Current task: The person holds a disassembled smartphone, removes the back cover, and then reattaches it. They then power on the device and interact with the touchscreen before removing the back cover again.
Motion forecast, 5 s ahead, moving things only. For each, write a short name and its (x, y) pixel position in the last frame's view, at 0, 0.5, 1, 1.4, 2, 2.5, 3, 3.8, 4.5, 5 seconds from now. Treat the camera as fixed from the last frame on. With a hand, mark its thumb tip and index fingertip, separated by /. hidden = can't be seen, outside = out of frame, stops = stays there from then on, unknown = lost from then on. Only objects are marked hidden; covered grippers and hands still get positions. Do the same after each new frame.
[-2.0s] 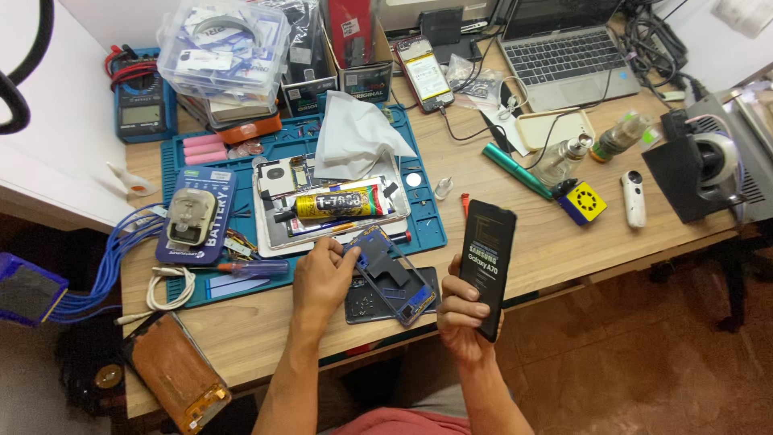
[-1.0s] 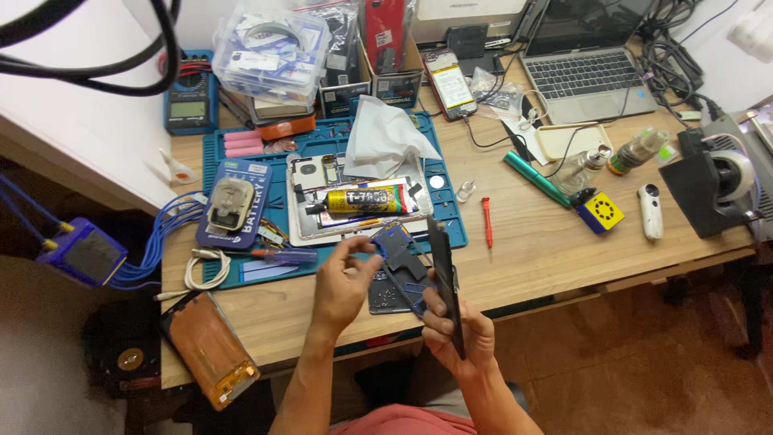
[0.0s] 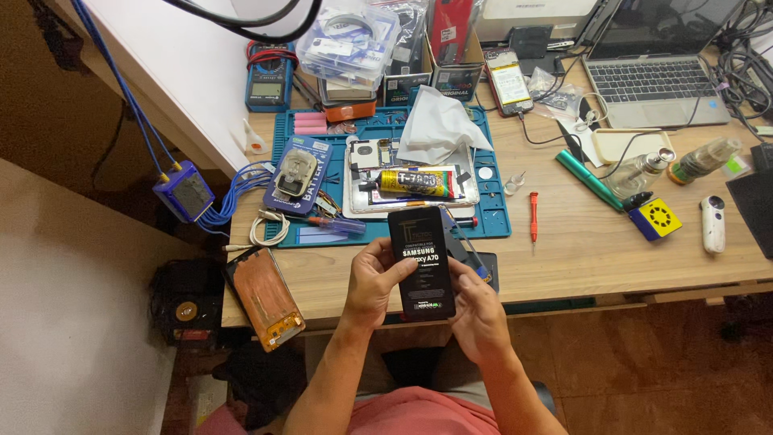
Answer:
black-screen Samsung smartphone: (420, 265) (425, 260) (411, 254) (401, 249) stops
left hand: (416, 268)/(409, 250) (399, 257)/(406, 249) (388, 256)/(397, 254) (379, 250)/(390, 250) (380, 249)/(392, 247) (380, 247)/(391, 248) (378, 246)/(390, 246) stops
right hand: (462, 285)/(443, 264) (449, 280)/(441, 259) (432, 274)/(426, 253) (424, 269)/(417, 248) stops

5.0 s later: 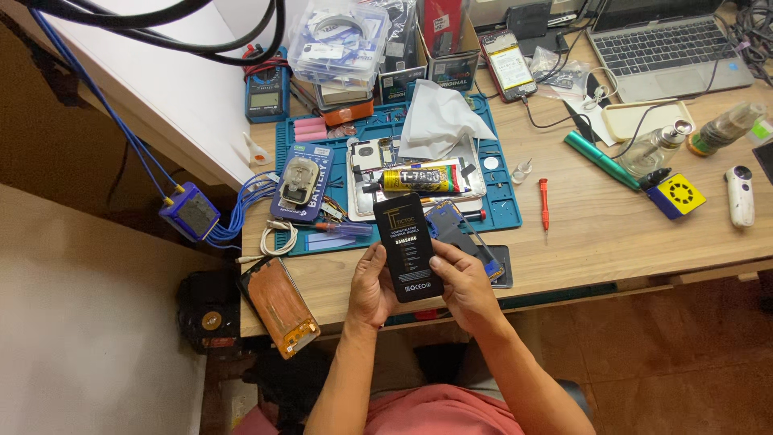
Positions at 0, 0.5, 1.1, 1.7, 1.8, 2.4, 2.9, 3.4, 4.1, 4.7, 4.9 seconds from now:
black-screen Samsung smartphone: (408, 248) (409, 249) (408, 250) (381, 238) (375, 248) (376, 259) (380, 260) (385, 261) (392, 262) stops
blue phone midframe housing: (461, 240) (461, 240) (461, 240) (461, 240) (461, 240) (461, 240) (458, 246) (463, 245) (390, 260) stops
left hand: (384, 252)/(391, 245) (386, 254)/(394, 244) (385, 255)/(392, 244) (365, 261)/(390, 231) (356, 263)/(394, 233) (330, 262)/(377, 232) (337, 262)/(377, 233) (343, 262)/(382, 235) (348, 264)/(400, 235) (355, 267)/(404, 239) (369, 262)/(405, 239)
right hand: (433, 266)/(425, 245) (435, 267)/(427, 246) (433, 267)/(425, 246) (401, 277)/(394, 253) (388, 286)/(379, 262) (458, 288)/(488, 231) (465, 295)/(496, 235) (471, 293)/(507, 234) (410, 315)/(435, 253) (412, 317)/(431, 254) (411, 316)/(429, 257)

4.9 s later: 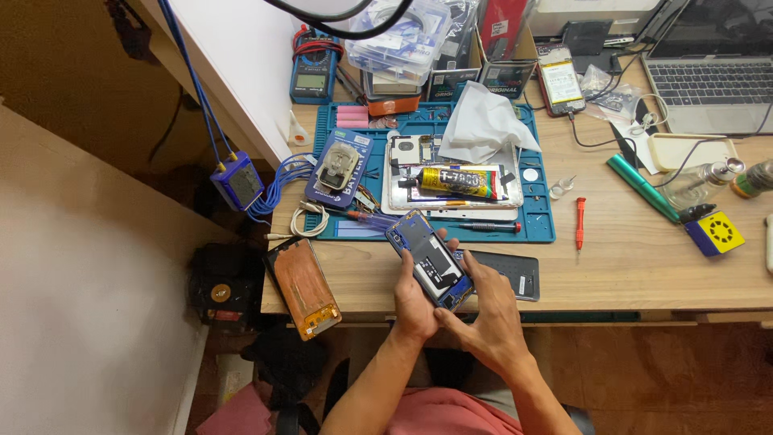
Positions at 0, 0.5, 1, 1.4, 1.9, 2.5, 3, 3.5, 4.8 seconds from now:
black-screen Samsung smartphone: (430, 260) (414, 250) (420, 255) (424, 257) (420, 256) (422, 261) (422, 262) (447, 253) (478, 305)
blue phone midframe housing: (430, 260) (415, 250) (421, 255) (425, 257) (422, 256) (424, 261) (425, 262) hidden (487, 270)
left hand: (406, 256)/(443, 238) (381, 246)/(410, 220) (387, 251)/(417, 224) (393, 251)/(423, 227) (388, 254)/(417, 228) (388, 254)/(424, 232) (398, 262)/(420, 236) (429, 269)/(432, 249) (462, 351)/(481, 324)
right hand: (441, 316)/(467, 259) (462, 294)/(465, 276) (465, 286)/(463, 290) (474, 282)/(469, 295) (439, 302)/(444, 288) (469, 286)/(458, 301) (445, 305)/(445, 278) (471, 298)/(466, 274) (504, 290)/(494, 271)

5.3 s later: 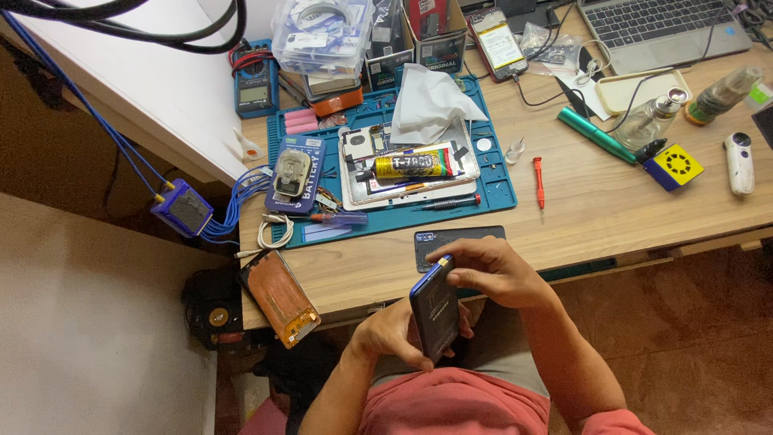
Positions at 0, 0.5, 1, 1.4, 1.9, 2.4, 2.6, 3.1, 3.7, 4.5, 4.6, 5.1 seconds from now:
black-screen Samsung smartphone: (436, 312) (435, 310) (432, 313) (432, 317) (430, 315) (432, 323) (435, 326) (436, 325) (438, 332) (435, 335) (434, 332) (434, 322)
blue phone midframe housing: (424, 283) (432, 293) (428, 293) (424, 300) (420, 296) (424, 304) (425, 310) (425, 308) (425, 318) (425, 311) stops
left hand: (430, 377)/(466, 329) (428, 370)/(454, 316) (429, 374)/(456, 317) (425, 378)/(459, 326) (420, 382)/(456, 324) (421, 385)/(458, 332) (423, 387)/(457, 338) (424, 386)/(459, 336) (425, 388)/(464, 335) (425, 382)/(464, 333) (423, 383)/(462, 333) (421, 384)/(457, 335)
right hand: (447, 282)/(429, 266) (459, 277)/(433, 259) (455, 278)/(448, 279) (459, 285)/(454, 289) (462, 287)/(458, 292) (466, 278)/(445, 275) (453, 290)/(443, 288) (453, 285)/(443, 287) (433, 305)/(435, 308) (421, 314)/(429, 321) (420, 320)/(417, 315) (451, 283)/(446, 282)

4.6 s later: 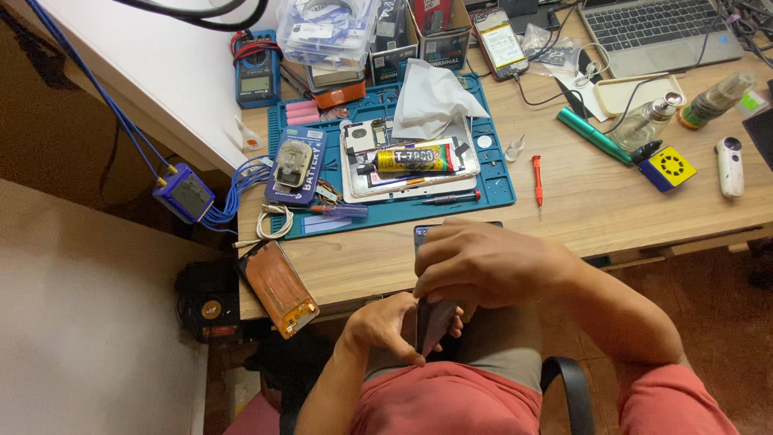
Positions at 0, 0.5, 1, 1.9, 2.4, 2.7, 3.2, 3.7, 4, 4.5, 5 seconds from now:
black-screen Samsung smartphone: (435, 323) (434, 312) (417, 293) (425, 264) (429, 259) (430, 259) (419, 245) (416, 231) (416, 232) (402, 229) (407, 230)
blue phone midframe housing: (426, 301) (426, 297) (403, 274) (405, 247) (421, 265) (423, 265) (415, 251) (411, 238) (411, 239) (380, 238) (405, 238)
left hand: (422, 374)/(460, 326) (420, 375)/(456, 327) (421, 358)/(446, 302) (446, 324)/(435, 279) (419, 258)/(408, 222) (415, 251)/(407, 226) (401, 239)/(390, 224) (398, 229)/(380, 216) (399, 230)/(382, 217) (400, 230)/(381, 216) (389, 231)/(369, 214)
right hand: (424, 307)/(420, 304) (453, 273)/(448, 272) (448, 260)/(433, 238) (426, 302)/(425, 247) (435, 296)/(427, 254) (433, 291)/(424, 255) (438, 250)/(438, 235) (427, 242)/(427, 244) (426, 243)/(427, 246) (412, 242)/(412, 245) (420, 240)/(425, 246)

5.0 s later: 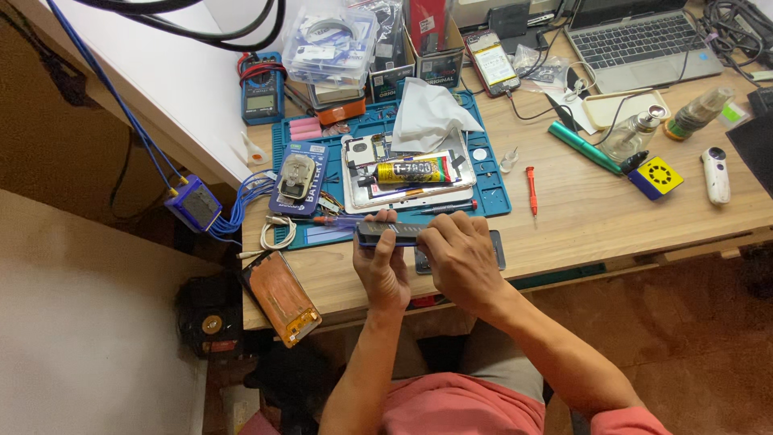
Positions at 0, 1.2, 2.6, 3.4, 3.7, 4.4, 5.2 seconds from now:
left hand: (391, 237)/(371, 222) (376, 234)/(361, 222) (361, 235)/(366, 220) (387, 242)/(384, 220) (389, 238)/(387, 218) (367, 232)/(374, 217) (357, 231)/(379, 219)
right hand: (421, 245)/(425, 251) (441, 244)/(445, 244) (451, 249)/(449, 252) (435, 281)/(424, 211) (436, 277)/(428, 209) (457, 263)/(452, 262) (455, 255)/(454, 249)

